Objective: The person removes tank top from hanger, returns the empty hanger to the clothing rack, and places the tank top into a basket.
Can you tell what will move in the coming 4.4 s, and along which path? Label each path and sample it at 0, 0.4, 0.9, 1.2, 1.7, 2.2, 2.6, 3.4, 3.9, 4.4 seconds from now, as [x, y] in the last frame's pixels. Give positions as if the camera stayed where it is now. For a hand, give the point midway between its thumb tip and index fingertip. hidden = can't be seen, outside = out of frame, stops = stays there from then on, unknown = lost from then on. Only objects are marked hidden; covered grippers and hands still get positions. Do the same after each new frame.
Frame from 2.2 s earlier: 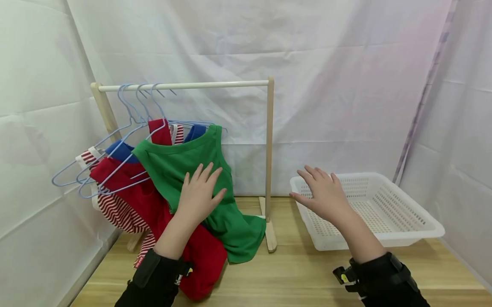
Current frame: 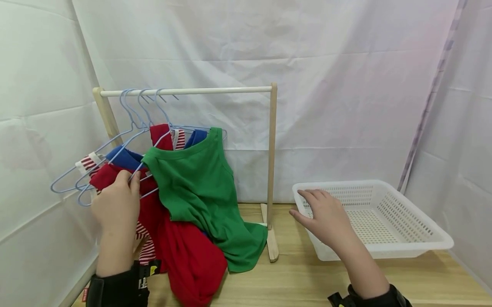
green tank top: [205, 192] [207, 191] [207, 187] [207, 186] [210, 183] [213, 187] [217, 192] [224, 198] [233, 207] [240, 213]
light blue wire hanger: [173, 134] [175, 133] [175, 130] [174, 129] [173, 126] [176, 133] [183, 138] [210, 154] [224, 166] [234, 176]
left hand: [129, 178] [133, 173] [133, 170] [134, 175] [136, 172] [136, 185] [141, 191] [155, 194] [165, 197] [170, 200]
right hand: [296, 203] [295, 202] [296, 199] [298, 196] [297, 199] [297, 200] [300, 200] [298, 198] [301, 195] [307, 191]

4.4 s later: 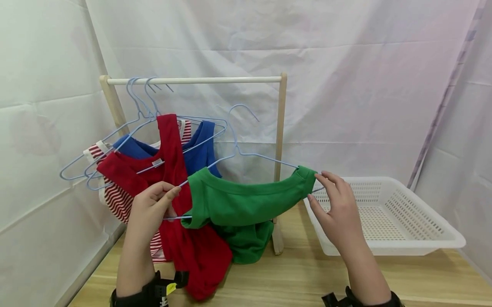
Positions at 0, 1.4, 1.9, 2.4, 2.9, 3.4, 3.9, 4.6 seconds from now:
green tank top: [246, 206] [253, 226] [252, 227] [253, 228] [250, 224] [252, 219] [252, 215] [249, 225]
light blue wire hanger: [241, 169] [279, 196] [288, 200] [283, 205] [296, 197] [303, 191] [304, 188] [293, 199]
left hand: [176, 191] [215, 209] [221, 209] [232, 219] [218, 208] [203, 197] [197, 194] [206, 199]
right hand: [315, 187] [302, 196] [299, 199] [295, 204] [309, 197] [317, 193] [319, 191] [307, 198]

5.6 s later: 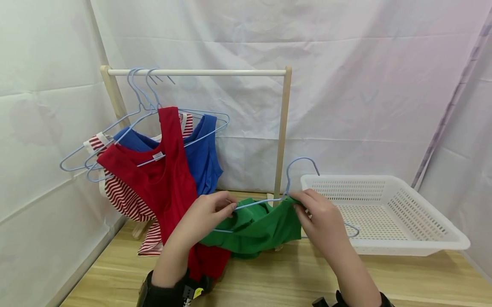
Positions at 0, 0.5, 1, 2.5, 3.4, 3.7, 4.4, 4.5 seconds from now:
light blue wire hanger: [281, 203] [276, 203] [268, 197] [220, 180] [210, 172] [201, 166] [201, 158] [204, 157]
left hand: [236, 208] [245, 208] [234, 199] [175, 185] [168, 186] [163, 185] [176, 182] [180, 183]
right hand: [294, 203] [290, 202] [296, 198] [301, 195] [304, 198] [303, 203] [301, 203] [299, 203]

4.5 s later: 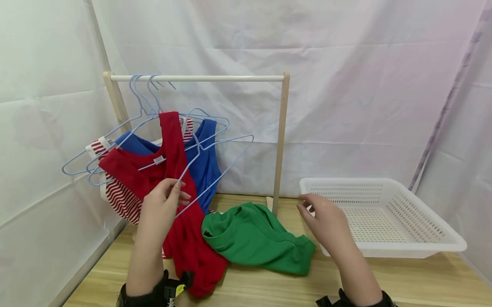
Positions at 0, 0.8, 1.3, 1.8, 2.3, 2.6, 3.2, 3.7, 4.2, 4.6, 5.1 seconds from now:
light blue wire hanger: [204, 160] [230, 139] [243, 122] [250, 119] [257, 120] [259, 121] [262, 128] stops
left hand: [181, 186] [207, 163] [220, 143] [226, 135] [232, 132] [236, 132] [238, 134] [236, 132] [237, 144] [238, 172] [238, 191]
right hand: [298, 206] [290, 206] [293, 205] [292, 204] [287, 206] [286, 207] [284, 209] [283, 206] [278, 206] [271, 213] [269, 222]

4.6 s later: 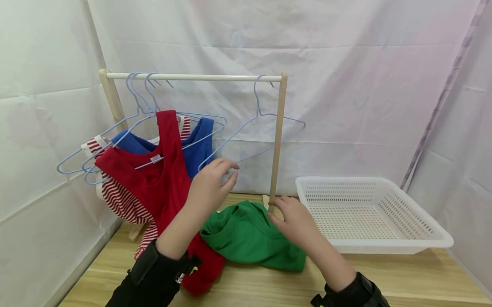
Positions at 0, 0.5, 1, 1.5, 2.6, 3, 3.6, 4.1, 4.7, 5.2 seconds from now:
green tank top: [251, 236] [251, 236] [250, 236] [248, 238] [246, 229] [263, 222] [294, 210] [333, 185] [357, 170] [350, 192]
left hand: [237, 171] [236, 191] [239, 203] [239, 205] [234, 204] [234, 205] [242, 205] [254, 204] [266, 201] [264, 204]
right hand: [269, 211] [266, 221] [266, 230] [265, 238] [272, 214] [287, 200] [327, 176] [369, 145] [398, 123] [371, 159]

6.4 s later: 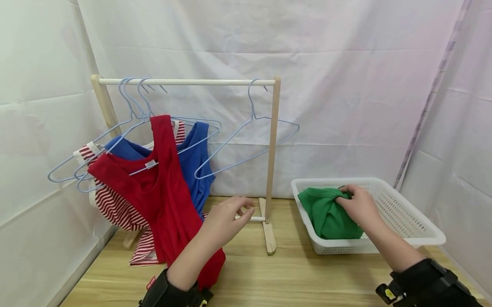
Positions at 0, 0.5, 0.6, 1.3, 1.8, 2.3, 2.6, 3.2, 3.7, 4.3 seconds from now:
green tank top: [331, 213] [326, 216] [326, 216] [319, 213] [317, 213] [338, 211] stops
left hand: [254, 209] [251, 210] [251, 210] [240, 212] [227, 208] [199, 201] [178, 192] [132, 167] [109, 159] [108, 161]
right hand: [339, 195] [337, 205] [333, 208] [322, 225] [316, 214] [300, 210] [297, 212] [291, 219] [290, 222] [287, 225]

